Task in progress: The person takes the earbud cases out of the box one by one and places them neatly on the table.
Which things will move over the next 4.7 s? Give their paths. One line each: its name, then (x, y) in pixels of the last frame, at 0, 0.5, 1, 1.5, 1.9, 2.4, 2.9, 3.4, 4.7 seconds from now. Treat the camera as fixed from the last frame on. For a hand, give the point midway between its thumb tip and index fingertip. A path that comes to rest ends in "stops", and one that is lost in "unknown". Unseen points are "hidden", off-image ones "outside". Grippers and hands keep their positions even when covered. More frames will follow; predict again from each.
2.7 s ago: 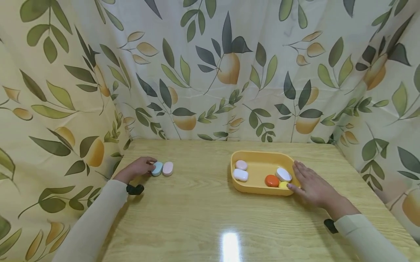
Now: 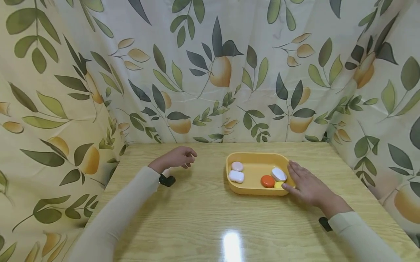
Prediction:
left hand: (203, 158) (218, 157) (228, 158) (234, 156) (242, 159) (247, 163) (251, 165) (253, 170) (254, 184)

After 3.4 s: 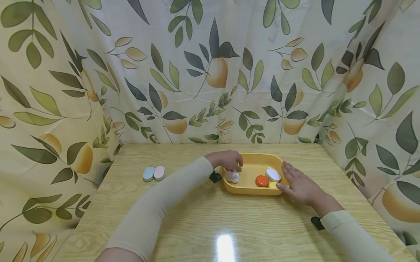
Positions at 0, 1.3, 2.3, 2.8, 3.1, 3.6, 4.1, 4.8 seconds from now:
white rectangular earbud case: (232, 178) hidden (250, 182) (252, 180) (252, 177) (248, 173) (242, 171) (233, 167)
left hand: (249, 169) (249, 183) (257, 183) (262, 179) (262, 174) (257, 170) (250, 168) (241, 164)

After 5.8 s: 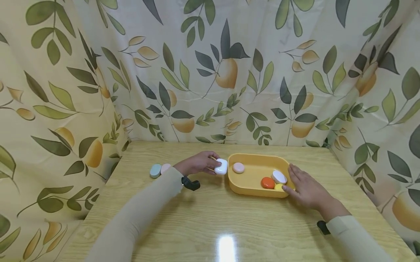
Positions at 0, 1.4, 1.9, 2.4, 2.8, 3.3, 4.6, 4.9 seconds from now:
white rectangular earbud case: (220, 167) (184, 164) (169, 163) (161, 164) (154, 164) (149, 165) (145, 169) (145, 170)
left hand: (228, 162) (191, 160) (176, 159) (168, 160) (162, 160) (156, 161) (154, 165) (154, 165)

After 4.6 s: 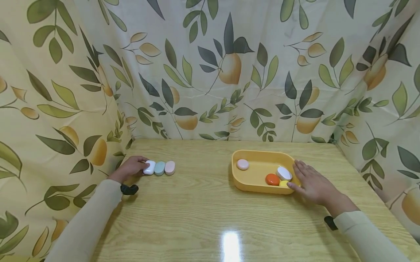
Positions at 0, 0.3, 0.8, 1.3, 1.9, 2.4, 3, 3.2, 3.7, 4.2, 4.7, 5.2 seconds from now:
left hand: (158, 163) (158, 163) (158, 163) (160, 162) (160, 163) (160, 164) (157, 161) (159, 158) (169, 156) (179, 155) (191, 155) (204, 156)

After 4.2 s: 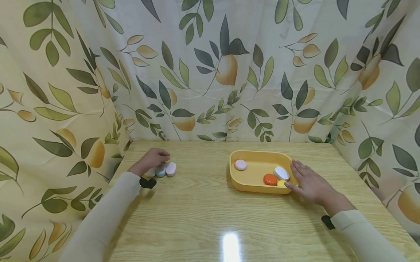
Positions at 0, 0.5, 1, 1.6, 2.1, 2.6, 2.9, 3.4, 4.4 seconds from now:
left hand: (177, 156) (189, 156) (202, 157) (216, 151) (229, 150) (244, 151) (254, 152) (270, 163) (281, 164)

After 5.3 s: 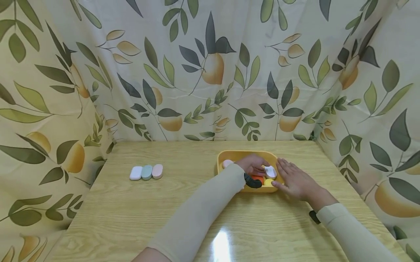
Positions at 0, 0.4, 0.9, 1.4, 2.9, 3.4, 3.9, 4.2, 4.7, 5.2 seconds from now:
white oval earbud case: (270, 172) (272, 172) (273, 169) (267, 163) (253, 159) (242, 156) (233, 156) (226, 157) (219, 156) (210, 156)
left hand: (275, 166) (278, 172) (279, 169) (274, 163) (260, 156) (248, 154) (239, 153) (233, 154) (227, 153) (217, 154)

